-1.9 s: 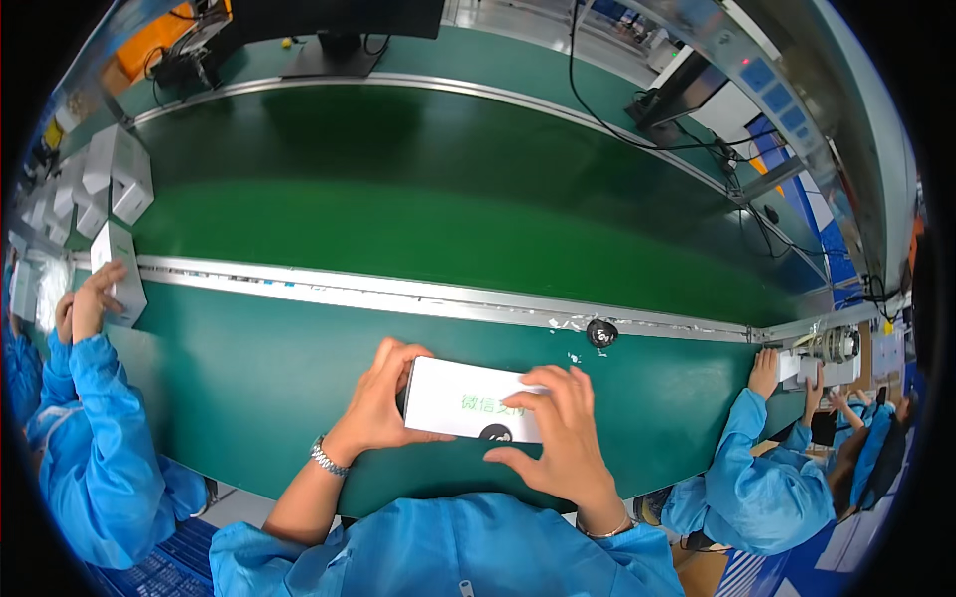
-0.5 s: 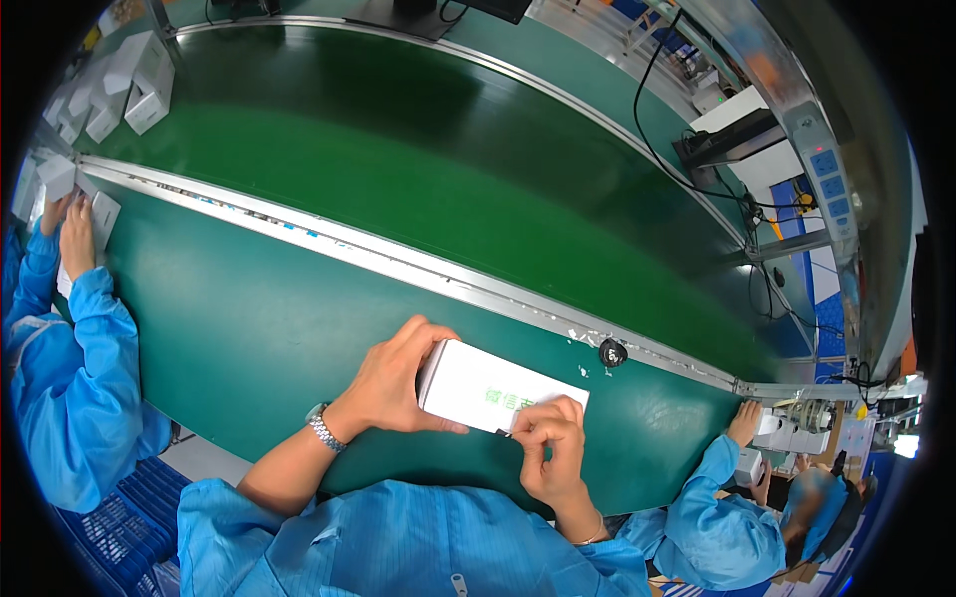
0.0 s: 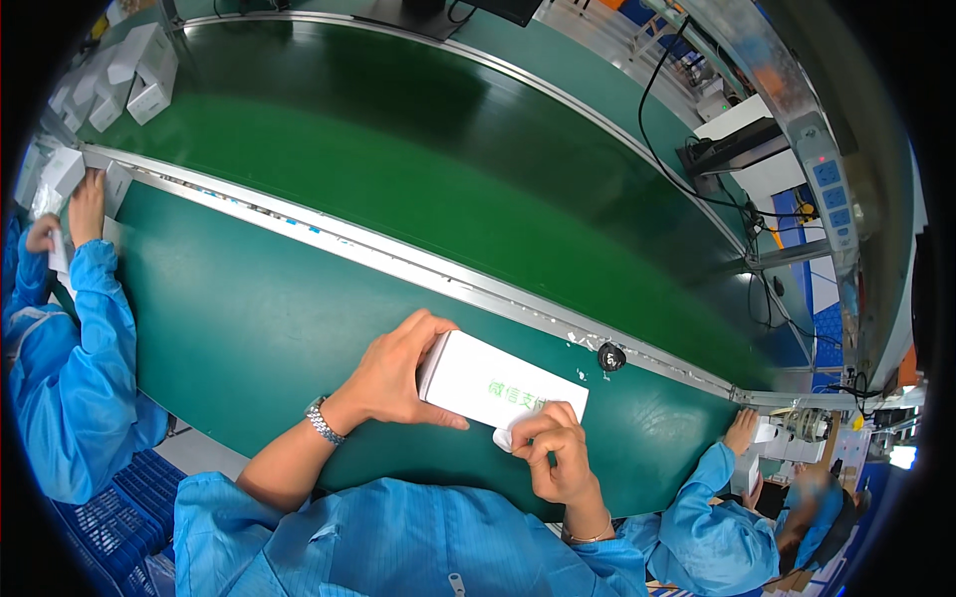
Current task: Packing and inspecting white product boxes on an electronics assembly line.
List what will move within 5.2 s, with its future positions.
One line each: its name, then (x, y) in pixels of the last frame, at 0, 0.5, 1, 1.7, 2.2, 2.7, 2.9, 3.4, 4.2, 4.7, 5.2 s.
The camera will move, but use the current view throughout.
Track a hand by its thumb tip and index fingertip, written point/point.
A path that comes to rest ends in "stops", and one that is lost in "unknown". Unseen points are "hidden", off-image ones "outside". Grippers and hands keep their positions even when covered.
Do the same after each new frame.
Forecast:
white product box with green lettering: (502, 385) (503, 389) (303, 318) (103, 178) stops
white product box with green lettering: hidden hidden hidden hidden (778, 433) (778, 433) (778, 433) (778, 433) (625, 406) (502, 404) (501, 397)
round black 4G sticker: (503, 437) (532, 479) (613, 361) (606, 357) (605, 354) (603, 355) (603, 354) (605, 355) stops
round black 4G sticker: hidden hidden hidden hidden hidden hidden hidden (751, 426) (618, 438) (498, 432) (498, 433)
left hand: (464, 424)/(456, 337) (462, 424)/(454, 337) (266, 371)/(223, 299) (401, 370)/(395, 333) (492, 453)/(500, 449) (501, 457)/(505, 451) (502, 457)/(505, 451) (503, 456)/(504, 452) (476, 427)/(490, 380) (444, 425)/(446, 341) (451, 425)/(451, 345)
right hand: (522, 440)/(533, 449) (544, 467)/(570, 464) (612, 360)/(629, 357) (606, 349)/(631, 347) (608, 342)/(624, 344) (604, 342)/(613, 348) (602, 343)/(611, 349) (603, 344)/(612, 349) (603, 452)/(665, 417) (504, 444)/(537, 405) (505, 430)/(521, 424)

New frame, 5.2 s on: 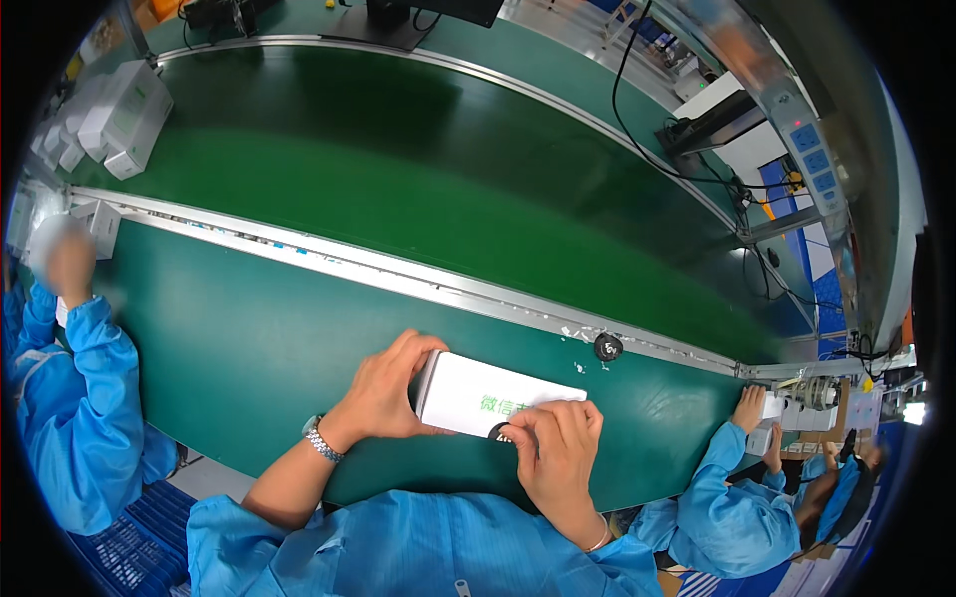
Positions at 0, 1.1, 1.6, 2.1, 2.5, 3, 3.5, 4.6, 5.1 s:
white product box with green lettering: (497, 397) (498, 393) (501, 387) (278, 329) (196, 314) stops
white product box with green lettering: hidden hidden hidden hidden hidden (784, 401) (784, 401) (784, 401) (664, 422)
round black 4G sticker: (500, 433) (499, 438) (570, 450) (602, 346) (599, 345) (596, 345) (598, 347) (608, 346) (608, 346)
round black 4G sticker: hidden hidden hidden hidden hidden hidden hidden (698, 427) (665, 444)
left hand: (453, 429)/(445, 350) (456, 427)/(443, 349) (452, 421)/(437, 344) (264, 387)/(216, 333) (151, 383)/(113, 370) (502, 447)/(502, 443) (491, 440)/(495, 437) (482, 437)/(488, 434) (486, 437)/(493, 428)
right hand: (506, 429)/(521, 421) (516, 436)/(527, 443) (585, 441)/(617, 441) (606, 346)/(624, 342) (603, 342)/(623, 331) (602, 337)/(617, 334) (597, 341)/(616, 336) (614, 355)/(634, 336) (652, 457)/(695, 431)

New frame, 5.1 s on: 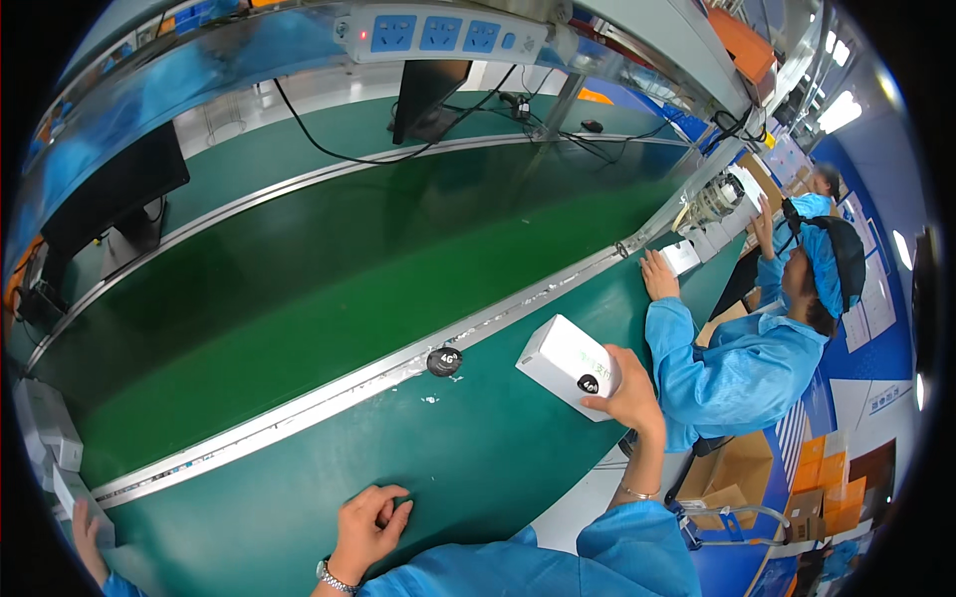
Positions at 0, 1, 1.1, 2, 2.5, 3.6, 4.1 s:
white product box with green lettering: (571, 367) (343, 495) (342, 495) (345, 492) (346, 491) (268, 504) (177, 538)
round black 4G sticker: (589, 384) (378, 514) (378, 515) (376, 515) (384, 519) (448, 363) (448, 360)
left hand: (408, 506)/(403, 497) (367, 524)/(310, 471) (367, 524)/(308, 472) (367, 523)/(307, 470) (367, 523)/(308, 469) (285, 545)/(220, 507) (161, 584)/(118, 577)
right hand: (585, 405)/(609, 350) (393, 508)/(389, 496) (391, 508)/(387, 497) (396, 505)/(389, 503) (408, 509)/(409, 517) (462, 357)/(476, 342) (454, 359)/(463, 341)

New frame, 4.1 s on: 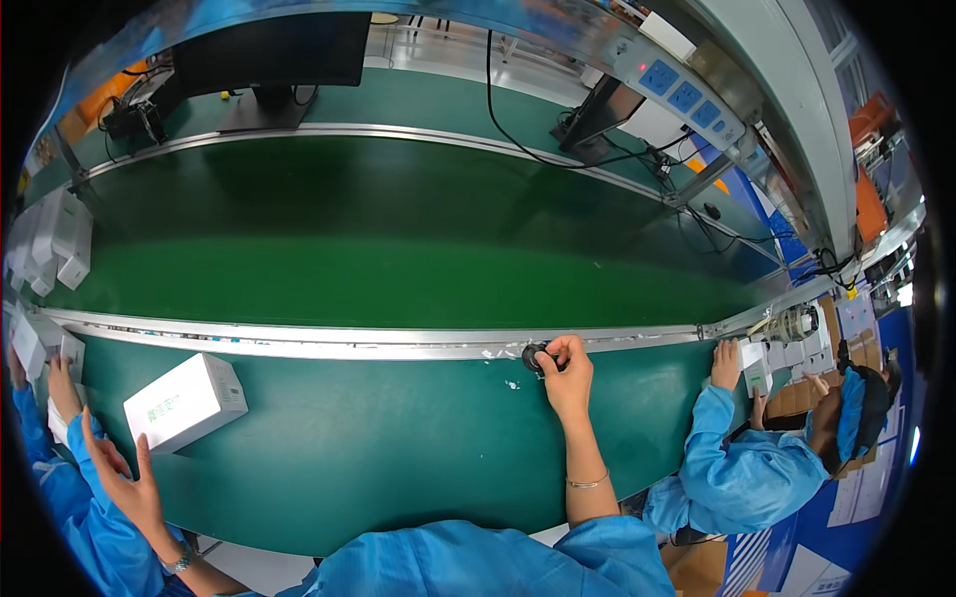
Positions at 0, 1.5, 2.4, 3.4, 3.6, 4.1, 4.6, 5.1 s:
white product box with green lettering: hidden (670, 385) (428, 436) (430, 432) (430, 430) (430, 420) (425, 426) (195, 396)
round black 4G sticker: hidden (683, 367) (438, 465) (438, 465) (435, 463) (442, 467) (532, 398) (537, 357)
left hand: (135, 438)/(89, 410) (452, 471)/(454, 466) (389, 462)/(374, 404) (396, 464)/(374, 406) (405, 472)/(372, 405) (408, 466)/(368, 397) (397, 468)/(358, 401) (194, 451)/(148, 429)
right hand: (537, 358)/(553, 347) (655, 372)/(695, 386) (455, 473)/(463, 452) (457, 459)/(458, 457) (454, 456)/(459, 458) (474, 461)/(478, 472) (543, 396)/(572, 392) (540, 354)/(554, 349)

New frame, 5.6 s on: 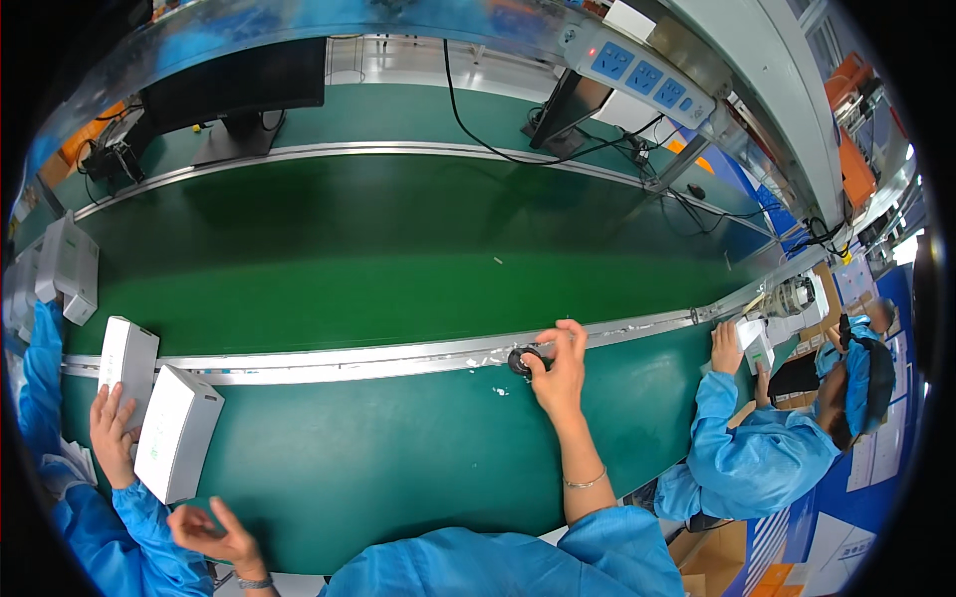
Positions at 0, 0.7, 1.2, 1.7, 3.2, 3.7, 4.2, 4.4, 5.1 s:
white product box with green lettering: hidden (749, 328) (749, 328) (749, 328) (408, 453) (408, 451) (414, 449) (415, 449) (423, 450)
left hand: (209, 501)/(179, 503) (476, 492)/(478, 485) (475, 492)/(479, 488) (475, 492)/(478, 488) (410, 487)/(378, 404) (417, 482)/(387, 414) stops
right hand: (528, 354)/(544, 342) (523, 352)/(544, 340) (527, 354)/(548, 341) (530, 366)/(546, 337) (462, 491)/(468, 463) (461, 472)/(468, 465) (467, 475)/(469, 472) (469, 473)/(468, 473) (485, 482)/(491, 494)

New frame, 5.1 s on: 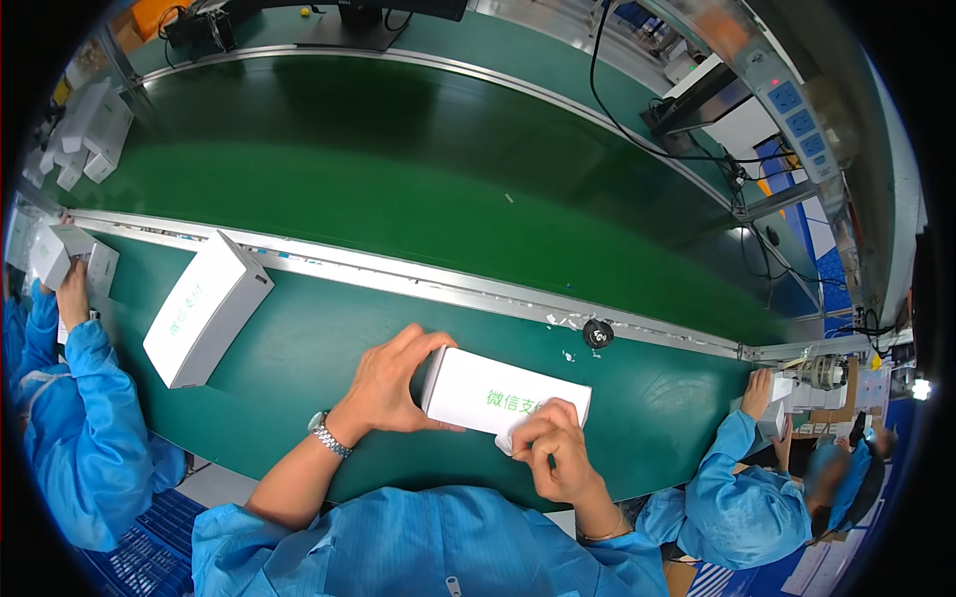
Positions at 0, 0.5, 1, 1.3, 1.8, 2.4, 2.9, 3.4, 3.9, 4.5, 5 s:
white product box with green lettering: (505, 394) (478, 378) (248, 340) (242, 337) (266, 313) (261, 310) (214, 308) (201, 306) stops
white product box with green lettering: hidden hidden hidden hidden hidden hidden hidden (710, 408) (692, 411) (485, 393) (494, 395)
round black 4G sticker: (505, 443) (612, 368) (592, 333) (589, 334) (588, 333) (592, 330) (593, 336) (586, 329) (600, 335) stops
round black 4G sticker: hidden hidden hidden hidden hidden hidden hidden (713, 405) (694, 419) (497, 430) (499, 427)
left hand: (462, 426)/(452, 350) (427, 417)/(399, 341) (248, 393)/(191, 377) (232, 390)/(178, 385) (281, 398)/(259, 393) (415, 385)/(415, 368) (306, 289)/(283, 262) (343, 303)/(335, 289) (470, 399)/(474, 387) (453, 428)/(452, 329) (453, 424)/(439, 346)
right hand: (529, 444)/(536, 458) (614, 378)/(643, 377) (593, 335)/(610, 330) (590, 335)/(610, 323) (594, 323)/(619, 313) (596, 319)/(612, 312) (601, 326)/(612, 322) (592, 318)/(606, 315) (681, 432)/(728, 425) (497, 439)/(520, 386) (508, 425)/(519, 420)

